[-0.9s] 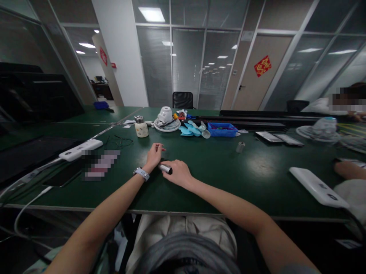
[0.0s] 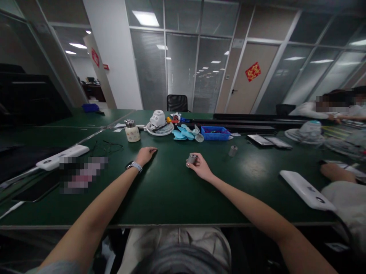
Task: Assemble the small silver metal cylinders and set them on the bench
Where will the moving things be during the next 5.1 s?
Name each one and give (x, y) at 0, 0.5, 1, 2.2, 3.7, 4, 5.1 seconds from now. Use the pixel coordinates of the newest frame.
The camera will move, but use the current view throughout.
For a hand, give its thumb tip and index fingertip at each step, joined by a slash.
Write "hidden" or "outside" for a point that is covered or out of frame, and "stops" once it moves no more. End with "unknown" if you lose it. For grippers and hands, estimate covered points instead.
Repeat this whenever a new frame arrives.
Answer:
small silver metal cylinder: (192, 159) (189, 162) (188, 163) hidden hidden (245, 157) (245, 157)
small silver metal cylinder: (233, 151) (233, 151) (233, 151) (233, 151) (233, 151) (233, 151) (175, 161)
left hand: (156, 150)/(158, 149) (165, 166)/(168, 159) (163, 163)/(165, 154) (154, 154)/(157, 161) (158, 154)/(158, 162) (158, 154)/(158, 162) (174, 160)/(176, 155)
right hand: (188, 164)/(191, 155) (186, 169)/(187, 159) (183, 167)/(188, 160) (229, 151)/(238, 144) (248, 149)/(246, 146) (248, 150)/(247, 147) (170, 166)/(174, 161)

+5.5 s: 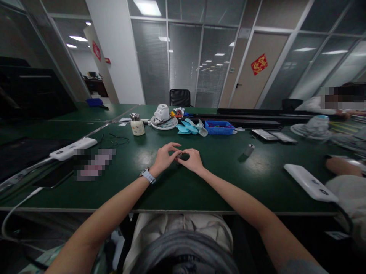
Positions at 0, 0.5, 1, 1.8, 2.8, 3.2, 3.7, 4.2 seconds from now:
small silver metal cylinder: (182, 155) (182, 155) (181, 155) (187, 156) (236, 144) stops
left hand: (181, 152)/(181, 148) (180, 153)/(181, 147) (171, 147)/(166, 143) (164, 147)/(163, 155) (167, 149)/(166, 156) (163, 146)/(164, 148) stops
right hand: (177, 159)/(180, 156) (176, 159)/(182, 158) (177, 159)/(182, 157) (185, 153)/(186, 153) (232, 143)/(237, 142) (209, 142)/(211, 137) (173, 154)/(172, 154) (241, 138)/(241, 140)

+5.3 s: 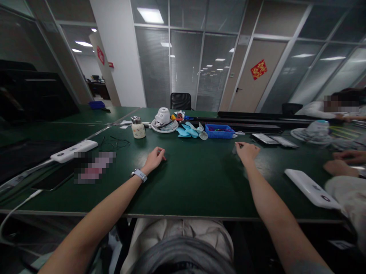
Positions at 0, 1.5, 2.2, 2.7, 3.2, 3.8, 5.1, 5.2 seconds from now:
small silver metal cylinder: hidden (183, 162) (188, 159) (189, 157) (189, 158) (190, 159) (251, 154) (251, 153)
left hand: (165, 150)/(164, 152) (180, 156)/(177, 150) (171, 157)/(167, 152) (168, 151)/(168, 150) stops
right hand: (237, 144)/(239, 144) (174, 166)/(175, 159) (183, 163)/(187, 156) (188, 154)/(186, 155) (187, 156)/(187, 155) (186, 162)/(187, 154) (246, 154)/(255, 154) (247, 153)/(260, 150)

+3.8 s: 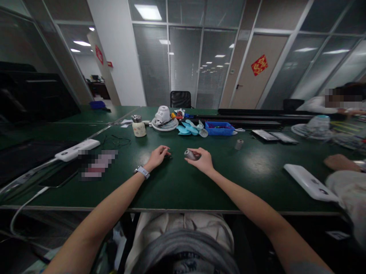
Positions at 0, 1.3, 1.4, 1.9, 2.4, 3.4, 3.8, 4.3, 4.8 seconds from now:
small silver metal cylinder: (190, 155) (251, 150) stops
small silver metal cylinder: (239, 145) (239, 145) (239, 145) (239, 145) (239, 145) (239, 145) (238, 143) (182, 153) (182, 154)
left hand: (168, 149)/(169, 149) (168, 150)/(169, 150) (168, 149)/(168, 149) (160, 149)/(163, 147) (161, 150)/(164, 148) (162, 151)/(165, 148) (163, 152)/(165, 149) (181, 155)/(178, 149) (182, 152)/(180, 146)
right hand: (186, 158)/(187, 150) (245, 150)/(254, 150) (246, 149)/(259, 146) (169, 160)/(172, 156) (237, 139)/(236, 138) (247, 142)/(253, 141) (234, 143)/(241, 143) (180, 157)/(185, 157) (179, 158)/(184, 158)

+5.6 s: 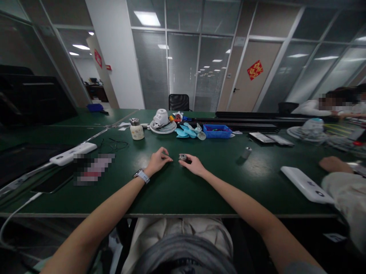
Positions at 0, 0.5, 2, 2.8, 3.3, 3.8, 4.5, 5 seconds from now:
small silver metal cylinder: (183, 158) (185, 158) (188, 157) (188, 159) (232, 146) stops
left hand: (172, 159)/(168, 155) (167, 151)/(166, 149) stops
right hand: (180, 162)/(179, 155) (182, 165)/(183, 156) (189, 153)/(187, 153) (185, 160)/(185, 152) (227, 147)/(232, 143) (216, 146)/(219, 137) (176, 164)/(173, 158) (231, 143)/(234, 138)

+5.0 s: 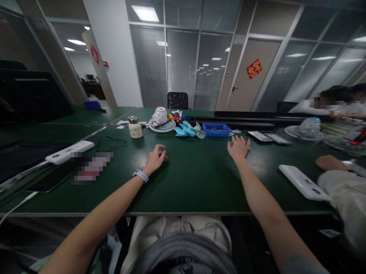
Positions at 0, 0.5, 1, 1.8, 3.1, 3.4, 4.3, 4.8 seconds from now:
left hand: (166, 152)/(165, 148) (167, 152)/(166, 148) (167, 153)/(166, 149) (167, 153)/(167, 149) (168, 154)/(167, 150) (174, 154)/(171, 147) (182, 153)/(174, 139) (170, 154)/(162, 141)
right hand: (230, 142)/(232, 137) (230, 143)/(233, 138) (230, 144)/(233, 139) (229, 144)/(233, 139) (241, 147)/(244, 141) (187, 152)/(185, 142) (176, 161)/(177, 146) (179, 161)/(183, 150)

